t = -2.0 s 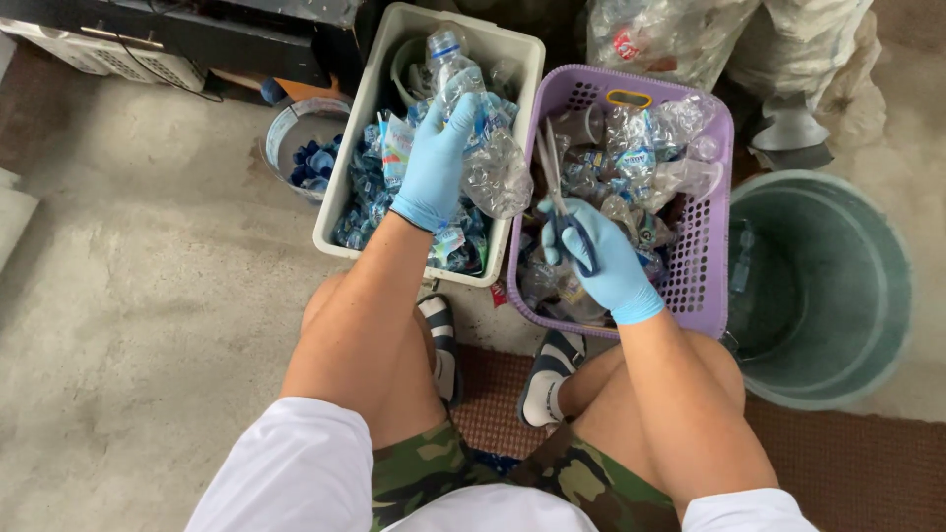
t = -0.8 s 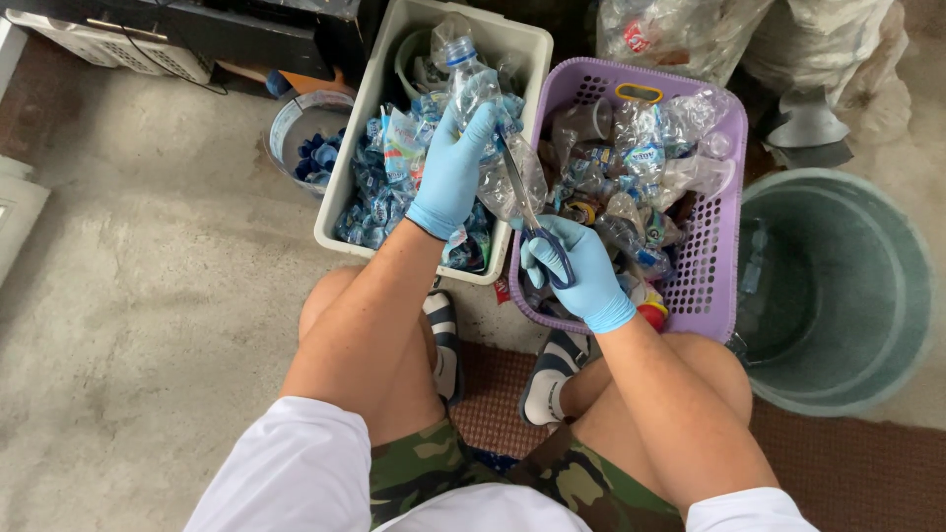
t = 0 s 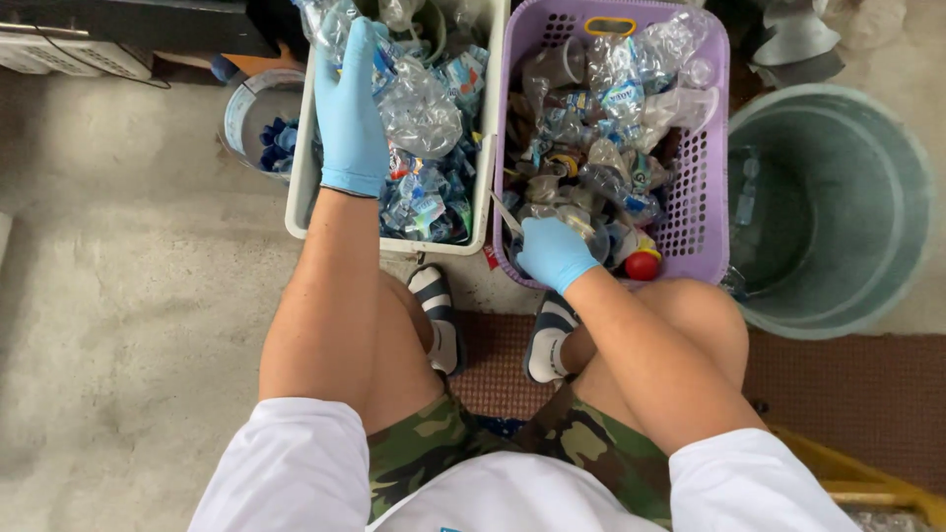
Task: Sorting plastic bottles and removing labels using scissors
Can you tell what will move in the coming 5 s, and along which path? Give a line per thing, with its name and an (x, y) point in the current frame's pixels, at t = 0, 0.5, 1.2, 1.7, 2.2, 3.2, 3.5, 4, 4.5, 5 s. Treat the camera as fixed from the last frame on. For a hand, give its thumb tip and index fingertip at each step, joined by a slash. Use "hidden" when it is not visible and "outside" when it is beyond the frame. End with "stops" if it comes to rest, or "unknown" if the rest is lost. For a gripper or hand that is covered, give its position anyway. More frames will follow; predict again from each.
blue-handled scissors: (513, 226) (507, 233) (509, 234) (518, 253) stops
crumpled clear plastic bottle: (390, 77) (423, 107) (426, 102) (510, 136) (545, 113) (527, 140) (536, 133) (572, 120) (579, 120) (604, 110)
blue bottle label: (380, 65) (411, 83) (418, 86) (515, 128) (545, 114) (510, 137) (523, 149) (512, 108) (385, 75) hidden
left hand: (359, 38)/(336, 1) (406, 51)/(388, 13) (415, 54)/(399, 15) (511, 103)/(508, 77) (533, 132)/(505, 136) (517, 124)/(513, 127) (528, 134)/(515, 137) (516, 120)/(507, 101) (382, 60)/(369, 54) (500, 114)/(509, 99)
right hand: (527, 251)/(529, 246) (522, 262)/(529, 258) (519, 250)/(534, 243) (508, 178)/(544, 101) (539, 149)/(586, 82) (528, 162)/(539, 114) (505, 194)/(543, 132) (556, 134)/(583, 105) (583, 143)/(587, 108) (612, 121)/(615, 95)

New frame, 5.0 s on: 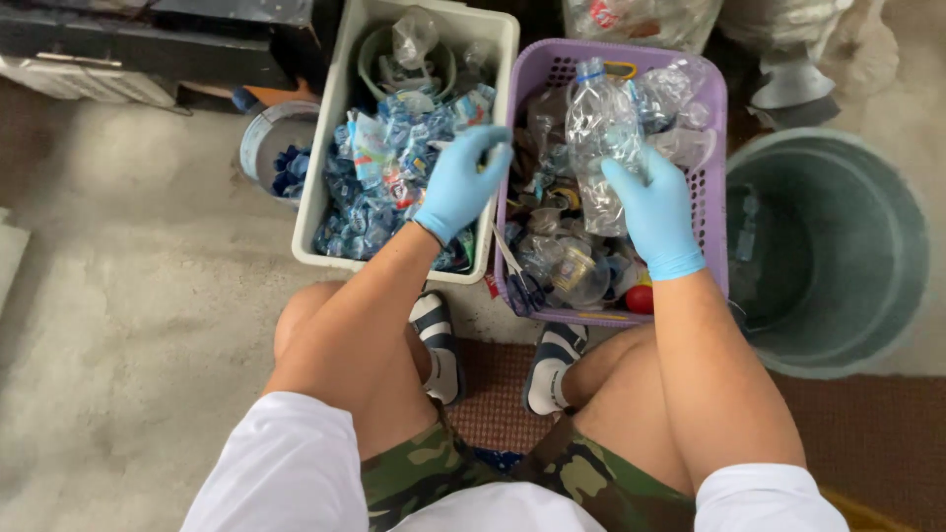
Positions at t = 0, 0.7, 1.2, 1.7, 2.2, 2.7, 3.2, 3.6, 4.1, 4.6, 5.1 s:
crumpled clear plastic bottle: (603, 148) (843, 240) (745, 305) (762, 293) stops
crushed cloudy plastic bottle: (630, 200) (630, 200) (630, 200) (630, 200) (630, 200) (609, 201) (544, 184) (476, 187) (434, 165) (439, 154) (444, 155)
green and white bottle label: (641, 207) (641, 207) (641, 207) (641, 207) (636, 201) (631, 195) (549, 156) (476, 150) (440, 127) stops
left hand: (501, 151)/(510, 137) (595, 281)/(601, 250) (599, 285)/(607, 256) (588, 287)/(589, 260) (554, 280)/(551, 254) (553, 236)/(550, 209) (565, 144)/(546, 118) (464, 131)/(459, 126) (427, 114)/(407, 93) stops
right hand: (609, 160)/(612, 136) (883, 240)/(872, 239) (805, 309)/(791, 322) (725, 210)/(728, 206) (590, 205)/(619, 191) (599, 196)/(613, 208) (540, 234)/(612, 170) (475, 249)/(477, 217) (503, 261)/(528, 219) (503, 302)/(513, 288) (510, 299)/(513, 292)

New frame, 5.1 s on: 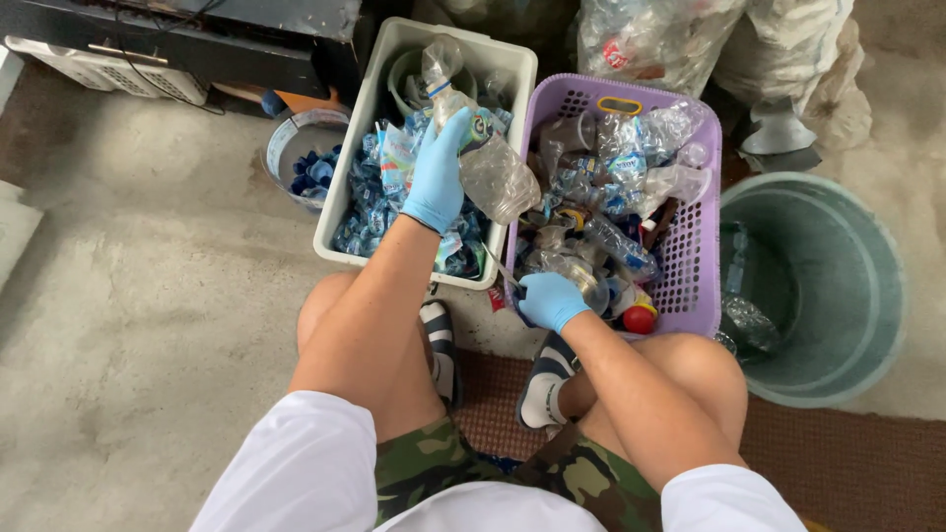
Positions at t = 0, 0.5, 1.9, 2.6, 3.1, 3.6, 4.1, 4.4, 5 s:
blue-handled scissors: (513, 285) (586, 190) (545, 224) (540, 240) (554, 231) (523, 285) (516, 285) (515, 285) (524, 287)
crushed cloudy plastic bottle: (483, 154) (479, 145) (506, 164) (501, 156) (478, 152) (484, 154) (483, 154) (484, 154) (547, 194)
green and white bottle label: (477, 129) (472, 127) (513, 143) (506, 129) hidden hidden hidden hidden (554, 185)
left hand: (469, 112)/(452, 98) (468, 108)/(461, 84) (503, 129)/(495, 94) (489, 119)/(481, 87) (469, 111)/(446, 78) (489, 121)/(461, 85) (494, 124)/(458, 83) (495, 124)/(456, 83) (546, 160)/(543, 143)
right hand: (521, 301)/(523, 295) (571, 211)/(567, 190) (553, 235)/(538, 237) (539, 250)/(535, 246) (552, 251)/(545, 239) (527, 307)/(539, 293) (519, 305)/(532, 294) (516, 294)/(538, 291) (516, 241)/(580, 174)

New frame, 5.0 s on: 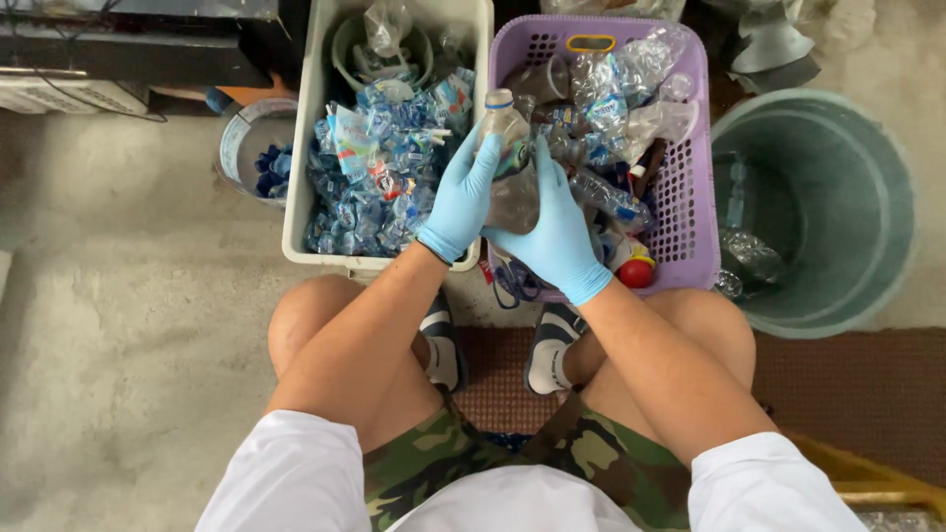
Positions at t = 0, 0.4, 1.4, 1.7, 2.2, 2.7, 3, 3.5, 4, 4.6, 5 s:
crushed cloudy plastic bottle: (510, 166) (536, 152) (518, 148) (517, 145) (520, 144) (520, 152) (522, 158) (551, 152) (597, 122) (826, 208) (774, 278)
green and white bottle label: (513, 157) (543, 150) (506, 137) (500, 144) (510, 141) (521, 148) (512, 156) (381, 123) hidden hidden hidden
left hand: (502, 130)/(499, 108) (538, 164)/(507, 133) (500, 138)/(489, 149) (494, 145)/(482, 154) (498, 147)/(486, 154) (520, 150)/(505, 146) (508, 154)/(495, 145) (386, 136)/(383, 127) (488, 189)/(483, 157) (561, 252)/(565, 217) (566, 255)/(573, 230)
right hand: (484, 223)/(543, 138) (529, 184)/(574, 119) (533, 181)/(545, 148) (507, 204)/(557, 126) (508, 196)/(547, 122) (505, 217)/(548, 130) (507, 216)/(538, 132) (530, 206)/(567, 129) (581, 174)/(612, 116) (858, 202)/(838, 206) (827, 267)/(793, 274)

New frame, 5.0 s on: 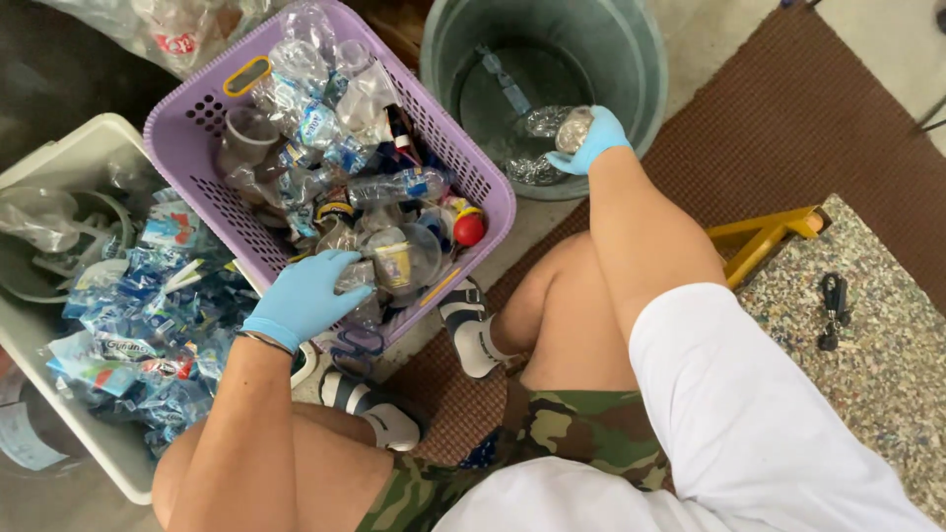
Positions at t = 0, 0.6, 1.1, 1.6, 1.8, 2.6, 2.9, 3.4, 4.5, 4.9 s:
blue-handled scissors: (349, 338) (349, 338) (349, 338) (349, 338) (349, 338) (349, 338) (349, 338) (335, 334) (219, 353) (217, 355)
crushed cloudy plastic bottle: (573, 133) (547, 138) (529, 141) stops
clear Aqua bottle: (398, 188) (398, 188) (398, 188) (362, 188) (345, 190) (161, 358) (158, 344) (124, 331) (20, 360) (2, 381)
left hand: (364, 289)/(359, 258) (368, 280)/(362, 248) (340, 286)/(333, 258) (311, 297)/(305, 273) (302, 300)/(292, 274) (204, 313)/(213, 264) (208, 290)/(170, 283) (157, 291)/(122, 276) (96, 309)/(62, 291) (92, 322)/(48, 292)
right hand: (586, 106)/(575, 127) (462, 95)/(462, 89) (405, 203)/(412, 184) (403, 199)/(400, 172) (389, 193)/(383, 169) (242, 282)/(165, 250) (291, 301)/(264, 260) (354, 345)/(335, 321) (239, 358)/(229, 373) (223, 365)/(234, 381)

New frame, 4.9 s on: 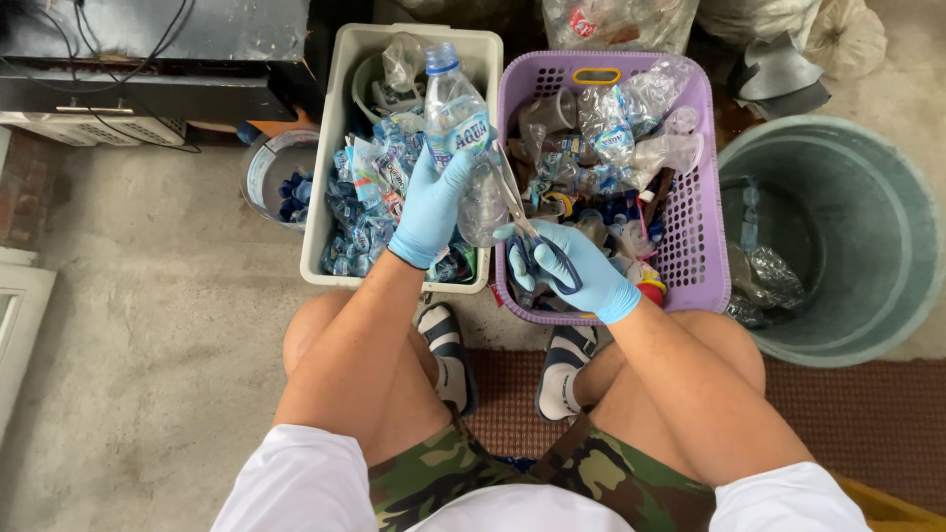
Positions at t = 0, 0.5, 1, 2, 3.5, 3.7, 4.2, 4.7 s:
blue-handled scissors: (526, 232) (526, 231) (528, 233) (515, 282) stops
clear Aqua bottle: (467, 146) (474, 149) (476, 149) (447, 157) (525, 162) stops
left hand: (475, 152)/(459, 115) (487, 154)/(470, 114) (492, 156)/(474, 116) (451, 127)/(433, 95) (518, 166)/(495, 174) (514, 163)/(499, 172) (502, 156)/(498, 169) (504, 161)/(492, 167)
right hand: (536, 241)/(516, 257) (522, 244)/(512, 261) (519, 248)/(514, 254) (518, 301)/(530, 287) (506, 234)/(569, 155) (507, 233)/(569, 156) (524, 221)/(555, 157) (525, 222)/(565, 155)

